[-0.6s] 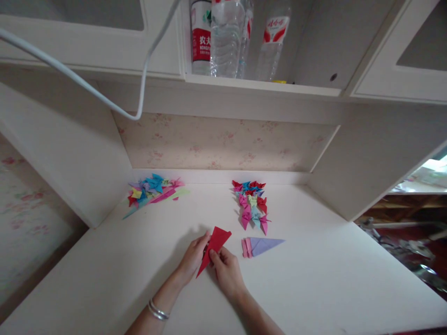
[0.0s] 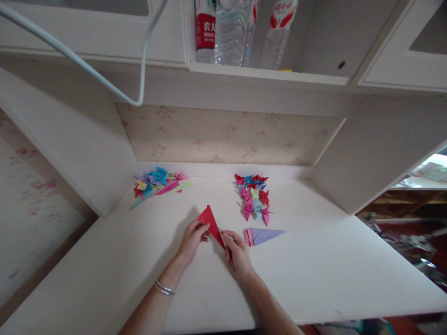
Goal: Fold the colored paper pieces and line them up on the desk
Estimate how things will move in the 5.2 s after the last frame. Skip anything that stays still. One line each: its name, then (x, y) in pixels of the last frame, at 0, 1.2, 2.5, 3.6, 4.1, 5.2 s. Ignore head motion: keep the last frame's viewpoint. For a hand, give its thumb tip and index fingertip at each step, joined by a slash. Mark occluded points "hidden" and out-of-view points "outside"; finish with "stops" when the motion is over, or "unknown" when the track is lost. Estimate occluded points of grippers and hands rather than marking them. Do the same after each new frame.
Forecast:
red paper airplane: (210, 224) (221, 232) (227, 231) (223, 228) (225, 228) (230, 232)
left hand: (210, 224)/(209, 226) (208, 220)/(205, 231) (214, 226)/(217, 230) (212, 224)/(211, 232) (213, 225)/(214, 231) (216, 231)/(217, 238)
right hand: (224, 233)/(220, 236) (225, 234)/(220, 245) (225, 233)/(224, 247) (230, 228)/(227, 242) (232, 227)/(228, 239) (237, 231)/(236, 243)

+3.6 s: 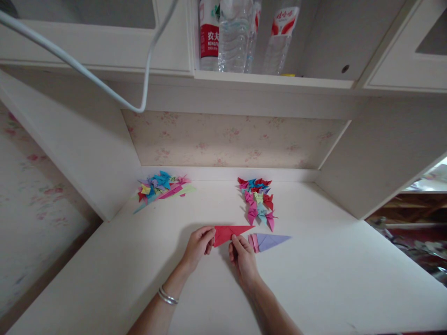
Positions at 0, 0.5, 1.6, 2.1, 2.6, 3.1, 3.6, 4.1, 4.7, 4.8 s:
red paper airplane: (228, 234) (229, 233) (234, 238) (279, 236) (274, 241) stops
left hand: (216, 230)/(215, 238) (217, 231)/(218, 237) (220, 237)/(222, 244) (220, 235)/(222, 238) (220, 237)/(222, 241) (221, 235)/(223, 240) (189, 195)/(191, 195) (180, 197)/(184, 196) (187, 194)/(187, 195) (195, 196)/(193, 199)
right hand: (234, 234)/(232, 248) (237, 232)/(232, 245) (242, 237)/(241, 249) (284, 236)/(285, 245) (280, 243)/(280, 251) (283, 243)/(282, 252) (283, 238)/(281, 249) stops

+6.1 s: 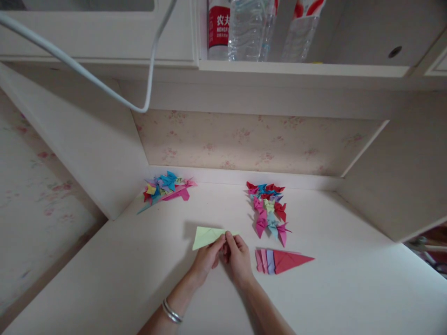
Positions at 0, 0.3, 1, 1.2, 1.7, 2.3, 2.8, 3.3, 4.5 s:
light green paper airplane: (209, 236) (210, 236) (210, 235) (210, 236) (209, 235) (210, 234) (209, 233) (209, 234) (288, 256)
left hand: (223, 235)/(222, 253) (224, 235)/(221, 254) (225, 234)/(221, 252) (225, 235)/(221, 251) (225, 237)/(218, 252) (224, 235)/(220, 252) (225, 234)/(221, 250) (224, 235)/(220, 250) (231, 245)/(230, 249)

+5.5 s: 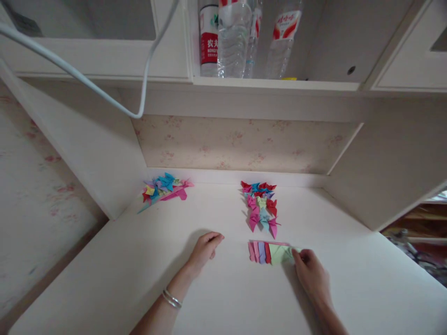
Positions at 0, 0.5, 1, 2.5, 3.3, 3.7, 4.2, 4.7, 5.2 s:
light pink paper airplane: hidden hidden hidden (196, 222) (211, 232) (226, 249) (280, 268) (290, 249) (295, 250)
left hand: (224, 236)/(224, 241) (175, 197)/(176, 200) (165, 196)/(168, 197) (199, 226)/(199, 232) (208, 230)/(207, 231) (217, 241)/(215, 241) (270, 258)/(270, 252) (279, 246)/(281, 245) (285, 244)/(286, 244)

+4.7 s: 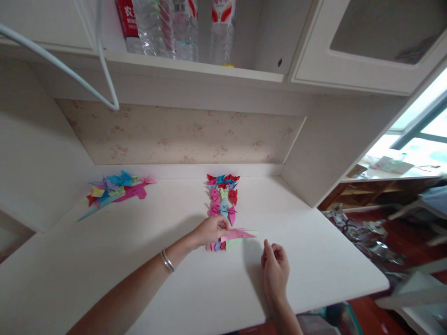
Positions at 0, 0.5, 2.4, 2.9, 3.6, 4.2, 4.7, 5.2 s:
light pink paper crane: (147, 181) (147, 181) (147, 181) (147, 181) (145, 183) (143, 192) (145, 196) (166, 227)
left hand: (228, 233)/(230, 232) (235, 231)/(237, 230) (157, 231)/(149, 245) (156, 230)/(147, 244) (158, 230)/(155, 243) (157, 230)/(152, 244) (155, 230)/(154, 240) (158, 235)/(164, 222)
right hand: (268, 242)/(269, 255) (263, 242)/(265, 254) (241, 240)/(249, 251) (142, 186)/(142, 187) (145, 178)/(144, 180) (144, 189)/(150, 187) (145, 192)/(143, 195) (161, 224)/(161, 223)

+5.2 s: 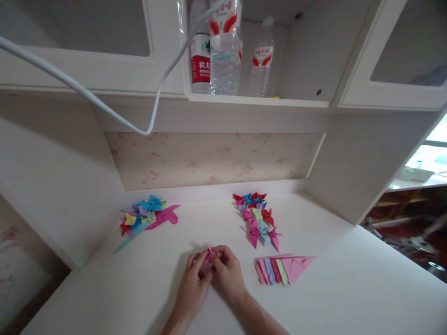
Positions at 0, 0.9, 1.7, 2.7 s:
left hand: (209, 266)/(211, 249) (204, 260)/(204, 256) (203, 255)/(204, 255) (202, 257)/(201, 254)

